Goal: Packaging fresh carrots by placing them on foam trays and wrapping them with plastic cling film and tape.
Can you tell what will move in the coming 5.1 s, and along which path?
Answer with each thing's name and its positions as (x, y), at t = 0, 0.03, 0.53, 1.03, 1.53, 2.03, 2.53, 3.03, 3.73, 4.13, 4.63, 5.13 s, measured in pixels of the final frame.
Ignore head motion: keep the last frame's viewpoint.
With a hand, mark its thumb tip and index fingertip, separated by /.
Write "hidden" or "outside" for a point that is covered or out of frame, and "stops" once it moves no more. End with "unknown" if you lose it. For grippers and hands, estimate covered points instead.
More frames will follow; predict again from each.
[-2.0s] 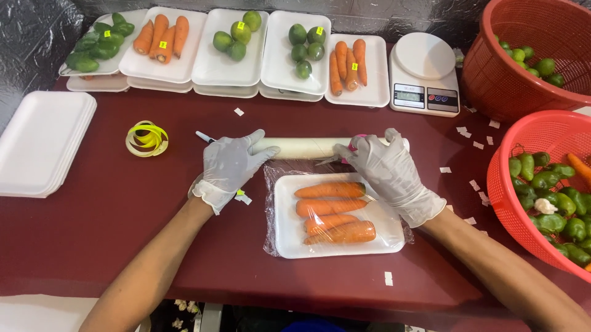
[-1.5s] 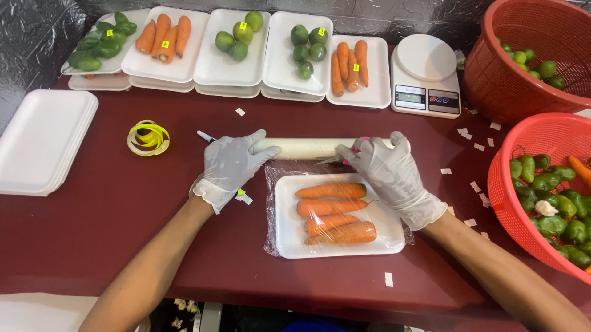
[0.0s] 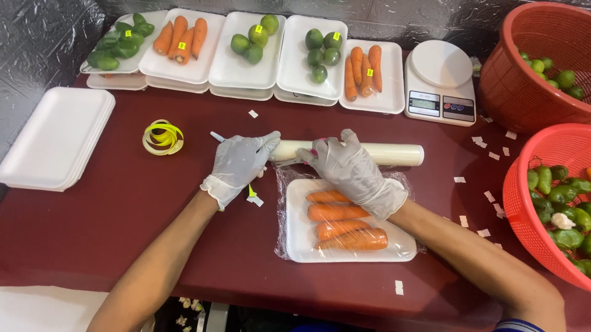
foam tray of carrots in cling film: (349, 220) (349, 220) (349, 220) (349, 220) (349, 220) (349, 222) (350, 215) (349, 219) (346, 226) (338, 231) stops
roll of cling film: (344, 153) (343, 153) (335, 142) (338, 134) (337, 128) stops
pink-handled scissors: (303, 159) (302, 158) (310, 151) (416, 166) (452, 168) stops
left hand: (279, 145)/(269, 163) (277, 146)/(267, 168) (273, 133)/(269, 156) (295, 167)/(294, 149) (315, 184)/(309, 170) (313, 172)/(321, 153) (327, 167)/(326, 165) (324, 182)/(323, 177) (322, 187)/(320, 182) (341, 197)/(339, 189) stops
right hand: (318, 152)/(305, 146) (317, 153)/(303, 146) (327, 145)/(323, 145) (422, 174)/(423, 168) (347, 168)/(343, 159) (326, 184)/(327, 177) (329, 184)/(326, 175) (350, 188)/(344, 176) (347, 183)/(346, 181) (340, 188)/(338, 177) (361, 191)/(358, 188) (364, 186)/(362, 162)

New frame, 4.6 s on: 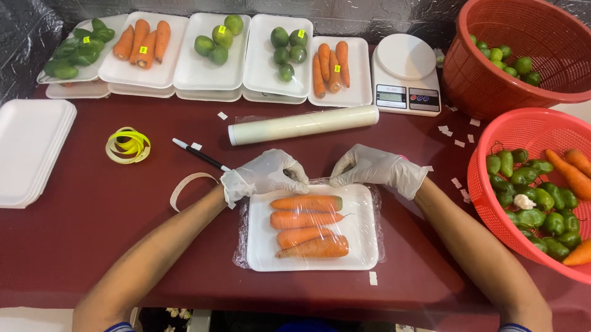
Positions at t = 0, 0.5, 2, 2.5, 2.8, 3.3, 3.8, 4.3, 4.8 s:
foam tray of carrots in cling film: (311, 227) (312, 226) (309, 232) (306, 232) (311, 237) (316, 238) (323, 237) (328, 230) (333, 242)
left hand: (310, 194)/(308, 187) (307, 195)/(305, 188) (345, 187)/(346, 185) (338, 178)/(335, 180) (336, 181)/(335, 182) (335, 182)/(333, 183) (333, 192)/(331, 188) (327, 186)/(324, 184) (336, 192)/(335, 189)
right hand: (330, 185)/(328, 182) (334, 181)/(331, 157) (349, 189)/(346, 184) (346, 187)/(341, 166) (343, 180)/(344, 158) (341, 191)/(336, 167) (337, 203)/(336, 191) (336, 189)/(336, 185) (335, 203)/(336, 197)

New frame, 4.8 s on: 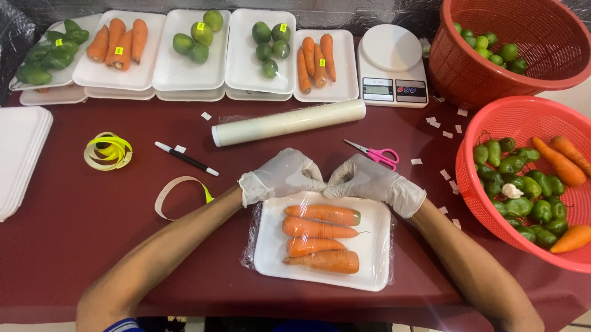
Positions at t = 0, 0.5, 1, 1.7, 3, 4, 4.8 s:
foam tray of carrots in cling film: (323, 240) (328, 240) (342, 247) (351, 242) (351, 241) (354, 240) (344, 243)
left hand: (324, 190)/(322, 187) (305, 191)/(304, 185) (325, 189)/(323, 186) (323, 175)/(320, 172) (321, 182)/(318, 176) (318, 195)/(316, 182) (320, 157)/(314, 157)
right hand: (324, 201)/(325, 194) (329, 198)/(333, 197) (324, 199)/(323, 190) (336, 188)/(338, 185) (334, 171)/(334, 169) (335, 169)/(336, 165) (334, 179)/(335, 173)

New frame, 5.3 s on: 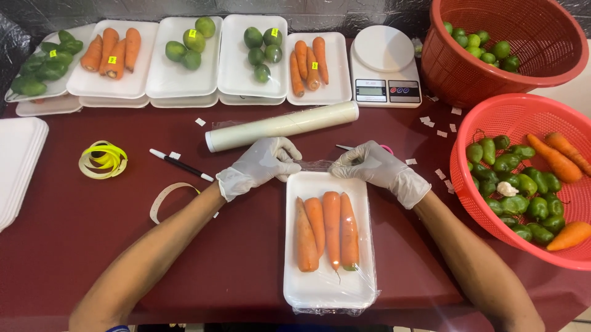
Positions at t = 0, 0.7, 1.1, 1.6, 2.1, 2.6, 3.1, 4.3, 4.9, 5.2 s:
foam tray of carrots in cling film: (329, 237) (319, 221) (319, 221) (318, 221) (318, 220) (302, 218) (300, 224) (294, 236) (290, 233) (291, 231)
left hand: (300, 171)/(297, 157) (286, 158)/(282, 143) (284, 155)/(278, 142) (285, 158)/(283, 146) (279, 158)/(279, 147) (300, 173)/(298, 139) (281, 184)/(284, 167) (298, 195)/(303, 182) (301, 189)/(299, 186) (299, 186)/(296, 184)
right hand: (330, 177)/(333, 173) (343, 158)/(344, 161) (343, 159)/(342, 160) (335, 150)/(332, 161) (335, 152)/(338, 154) (322, 154)/(312, 148) (316, 193)/(316, 185) (314, 200)/(317, 193) (318, 200)/(318, 194) (318, 190)/(319, 186)

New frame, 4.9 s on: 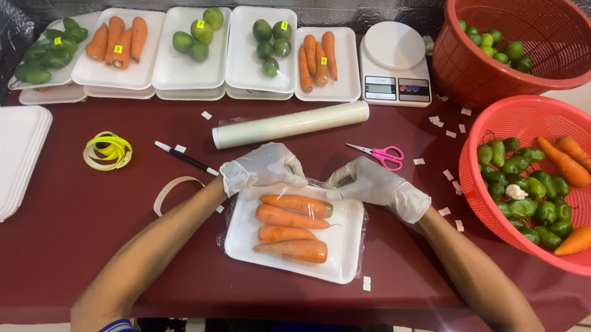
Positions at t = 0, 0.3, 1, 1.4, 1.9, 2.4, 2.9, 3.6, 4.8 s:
foam tray of carrots in cling film: (295, 231) (296, 228) (287, 225) (287, 223) (280, 217) (282, 228) (281, 233) (280, 232) (290, 228)
left hand: (307, 186)/(305, 183) (305, 183)/(302, 181) (284, 185)/(281, 181) (293, 184)/(296, 176) (298, 181)/(298, 173) (290, 187)/(287, 179) (321, 178)/(322, 172) (312, 164)/(313, 163) (297, 152)/(301, 150)
right hand: (324, 198)/(324, 191) (323, 188)/(324, 183) (330, 178)/(332, 174) (329, 168)/(327, 169) (323, 183)/(327, 179) (325, 181)/(326, 175) (322, 185)/(322, 163) (323, 184)/(325, 182) (336, 181)/(337, 176)

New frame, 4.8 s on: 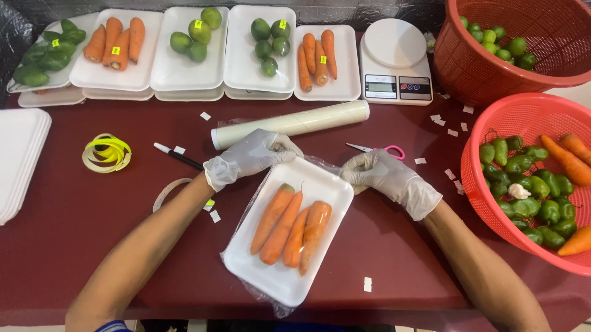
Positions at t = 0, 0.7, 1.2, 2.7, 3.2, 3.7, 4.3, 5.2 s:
foam tray of carrots in cling film: (290, 229) (295, 221) (306, 253) (304, 254) (298, 253) (297, 254) (294, 251) (290, 252)
left hand: (296, 153)/(300, 151) (298, 146)/(299, 146) (319, 175)/(317, 179) (318, 162)/(319, 178) (314, 178)/(312, 178) (318, 183)/(317, 184) (319, 179)/(318, 179) (317, 188)/(318, 182)
right hand: (336, 182)/(336, 176) (340, 157)/(334, 152) (323, 193)/(322, 182) (319, 186)/(321, 184) (322, 196)/(323, 189) (319, 187)/(321, 182) (319, 188)/(321, 185) (327, 188)/(329, 186)

